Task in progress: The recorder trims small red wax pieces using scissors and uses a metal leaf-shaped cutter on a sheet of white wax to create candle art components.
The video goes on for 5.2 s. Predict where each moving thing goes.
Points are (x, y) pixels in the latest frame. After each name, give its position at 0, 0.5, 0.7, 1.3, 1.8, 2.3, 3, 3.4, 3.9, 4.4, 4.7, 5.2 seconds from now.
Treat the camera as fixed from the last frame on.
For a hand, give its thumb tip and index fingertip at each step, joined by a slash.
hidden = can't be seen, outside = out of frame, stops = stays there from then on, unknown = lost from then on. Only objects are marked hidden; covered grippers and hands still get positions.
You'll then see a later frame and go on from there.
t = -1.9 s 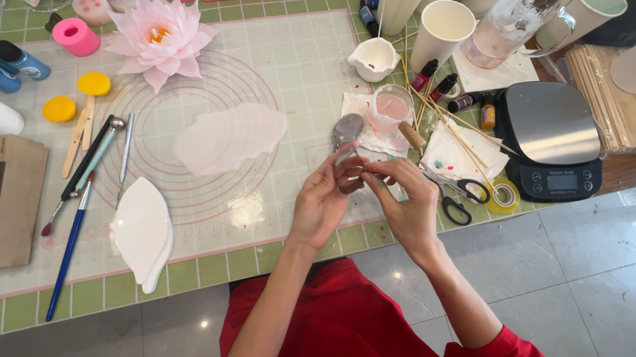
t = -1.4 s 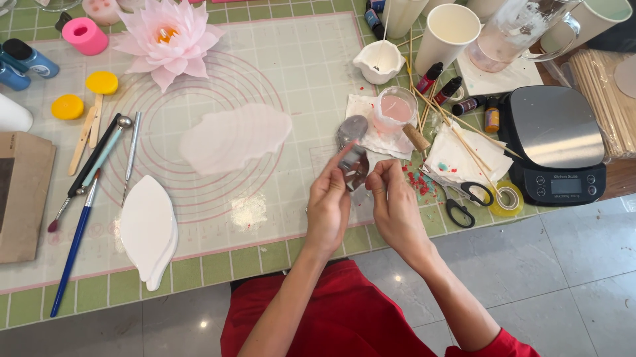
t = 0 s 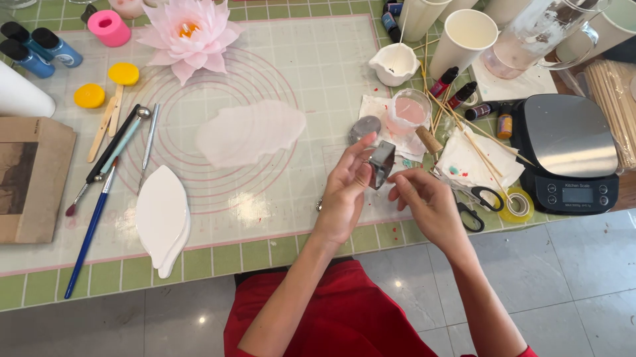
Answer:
larger metal leaf-shaped cutter: (381, 164) (408, 178) (385, 182) (199, 124) (204, 129) (205, 129) (210, 130) (213, 130) (211, 130) (211, 128) (181, 107) (235, 114)
left hand: (368, 163)/(373, 136) (395, 197)/(402, 158) (391, 203)/(383, 157) (214, 139)/(202, 110) (217, 141)/(209, 115) (217, 141)/(209, 115) (216, 144)/(212, 116) (215, 144)/(213, 122) (217, 144)/(214, 122) (215, 141)/(212, 120) (193, 121)/(185, 94) (246, 128)/(239, 105)
right hand: (399, 180)/(390, 183) (406, 192)/(391, 192) (401, 193)/(408, 189) (315, 141)/(312, 133) (317, 143)/(314, 137) (319, 142)/(317, 137) (319, 144)/(317, 136) (319, 146)/(317, 138) (303, 161)/(307, 147) (299, 169)/(307, 153) (294, 177)/(304, 158) (296, 175)/(305, 158)

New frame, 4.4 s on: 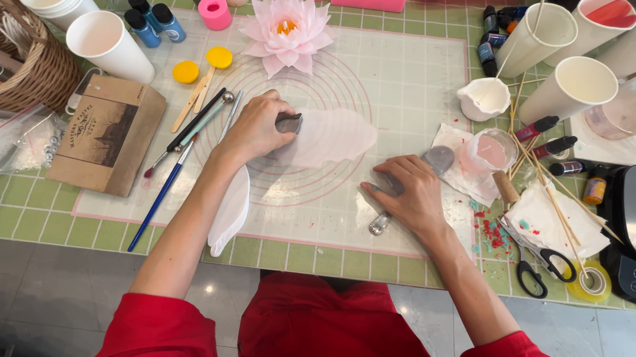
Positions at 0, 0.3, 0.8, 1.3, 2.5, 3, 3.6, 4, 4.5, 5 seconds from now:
larger metal leaf-shaped cutter: (289, 124) (270, 99) (317, 115) (318, 119) (323, 122) (314, 98) (349, 120) stops
left hand: (290, 137)/(292, 116) (278, 115)/(277, 88) (323, 131)/(321, 107) (324, 136)/(323, 112) (325, 138)/(325, 120) (321, 114)/(320, 90) (351, 134)/(351, 114) stops

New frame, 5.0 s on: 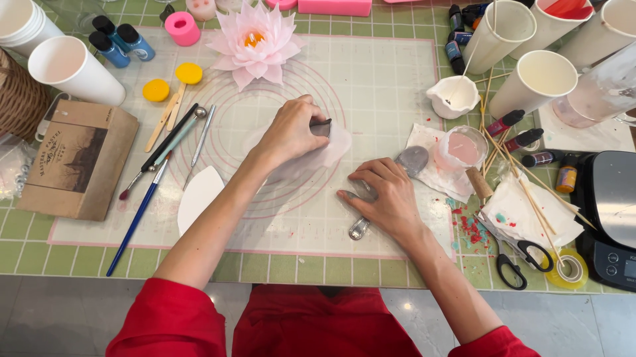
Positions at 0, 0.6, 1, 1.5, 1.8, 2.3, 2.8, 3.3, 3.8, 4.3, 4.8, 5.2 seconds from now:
larger metal leaf-shaped cutter: (320, 128) (289, 123) (271, 159) (274, 159) (277, 162) (278, 160) (274, 160) (243, 102) (317, 155) (314, 153) (213, 128) (208, 115)
left hand: (323, 141)/(323, 122) (293, 142)/(295, 111) (274, 177)/(279, 151) (276, 179)/(282, 152) (274, 179)/(283, 153) (277, 179)/(285, 153) (274, 173)/(283, 151) (251, 120)/(249, 86) (317, 171)/(322, 144) (319, 169)/(315, 136) (220, 132)/(201, 117) (217, 122)/(201, 108)

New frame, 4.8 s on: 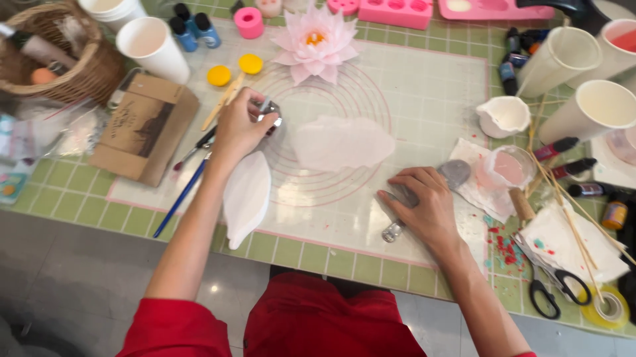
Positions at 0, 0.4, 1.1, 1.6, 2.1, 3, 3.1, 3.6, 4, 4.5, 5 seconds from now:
larger metal leaf-shaped cutter: (269, 115) (268, 102) (252, 105) (250, 120) stops
smaller metal leaf-shaped cutter: (237, 8) (237, 8) (237, 8) (237, 8) (262, 40) (333, 136) (337, 145) (336, 136) (353, 156) stops
left hand: (275, 120)/(260, 103) (272, 110)/(261, 96) (264, 107)/(249, 90) (229, 40)/(227, 42) (243, 7)/outside (319, 137)/(333, 131) (320, 140)/(337, 137) (332, 141)/(336, 129) (354, 166)/(355, 151) (351, 164)/(354, 150) (347, 162)/(354, 151)
right hand: (383, 197)/(394, 185) (384, 197)/(392, 185) (390, 199)/(399, 187) (397, 197)/(397, 185) (394, 176)/(397, 165) (394, 188)/(398, 179) (394, 190)/(398, 181) (397, 191)/(400, 181) stops

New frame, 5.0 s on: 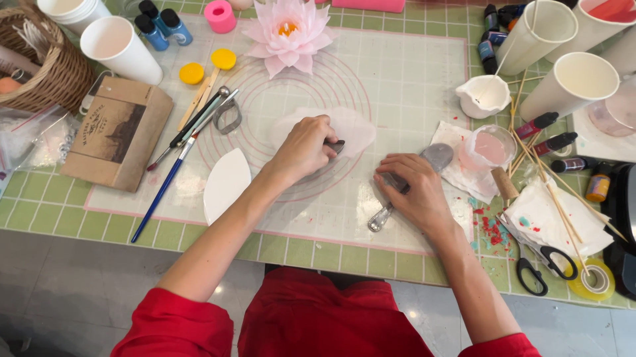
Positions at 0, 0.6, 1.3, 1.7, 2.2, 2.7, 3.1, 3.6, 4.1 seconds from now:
smaller metal leaf-shaped cutter: (335, 147) (334, 147) (350, 123) (364, 128) (365, 128) (363, 131) (352, 78) (253, 94) (245, 100)
left hand: (327, 151)/(334, 139) (328, 151)/(329, 136) (351, 129)/(349, 116) (364, 135)/(358, 127) (364, 134)/(359, 130) (366, 137)/(359, 128) (358, 90)/(351, 81) (255, 96)/(259, 81) (288, 114)/(295, 100)

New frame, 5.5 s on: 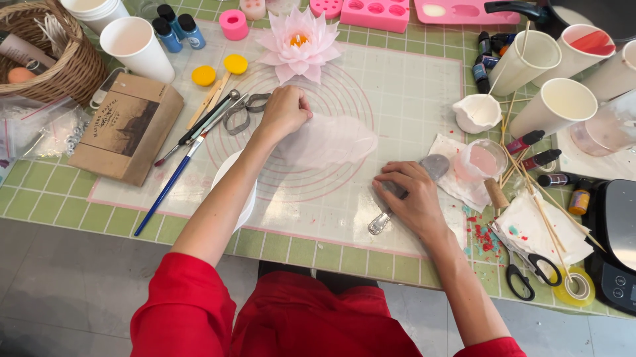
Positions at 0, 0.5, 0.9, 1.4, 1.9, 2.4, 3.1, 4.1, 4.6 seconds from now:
thin pinkish-white wax sheet: (327, 140) (324, 147) (313, 152) (284, 149) (280, 132) (335, 152) (377, 187) (407, 172) (453, 146)
left hand: (309, 115)/(304, 114) (317, 110)/(313, 107) (316, 99)/(310, 96) (286, 85)/(280, 83) (317, 43)/(310, 45) (361, 46)/(363, 48) (377, 132)/(374, 137) (378, 136)/(370, 136) (293, 103)/(287, 99)
right hand: (378, 186)/(380, 177) (383, 180)/(384, 170) (361, 141)/(364, 129) (357, 135)/(355, 133) (362, 109)/(358, 106) (355, 149)/(345, 138) (374, 169)/(367, 163) (421, 116)/(401, 122) (432, 160)/(440, 135)

